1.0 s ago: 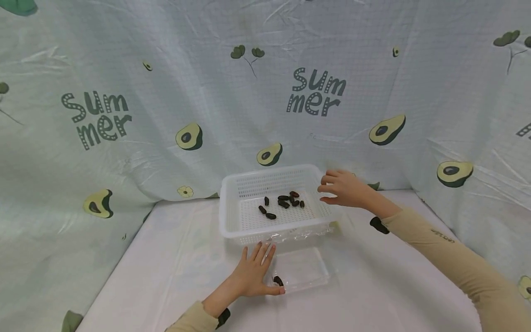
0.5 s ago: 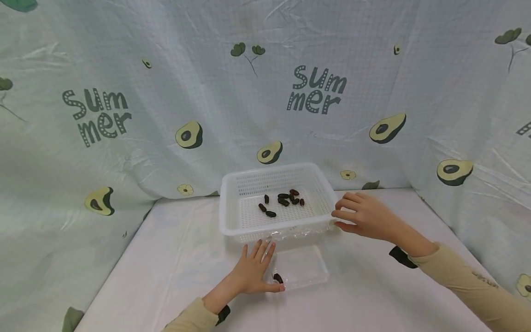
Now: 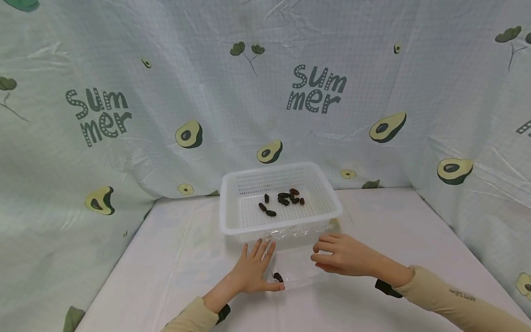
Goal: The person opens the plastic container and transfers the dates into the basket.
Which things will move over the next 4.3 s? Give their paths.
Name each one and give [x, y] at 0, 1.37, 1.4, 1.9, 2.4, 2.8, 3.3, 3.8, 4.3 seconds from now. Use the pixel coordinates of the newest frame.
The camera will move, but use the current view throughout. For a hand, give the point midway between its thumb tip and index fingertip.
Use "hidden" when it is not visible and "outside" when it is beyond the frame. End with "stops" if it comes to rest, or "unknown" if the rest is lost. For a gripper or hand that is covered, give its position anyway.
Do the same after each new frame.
dark brown date: [279, 278] [279, 278] [279, 278] [281, 278] [289, 273] [289, 272] [293, 270] [301, 264] [323, 257]
right hand: [310, 263] [278, 279] [278, 279] [278, 281] [286, 274] [286, 272] [291, 270] [300, 263] [322, 256]

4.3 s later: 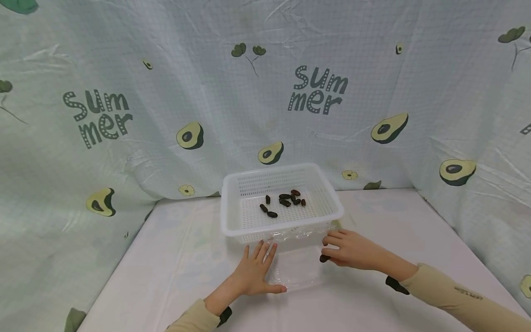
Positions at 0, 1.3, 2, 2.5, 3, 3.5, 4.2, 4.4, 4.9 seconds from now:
dark brown date: [324, 258] [345, 204] [311, 185] [286, 178] [276, 182] [281, 202] stops
right hand: [324, 258] [343, 204] [311, 185] [286, 178] [277, 180] [275, 183] [284, 186] [291, 188] [311, 197]

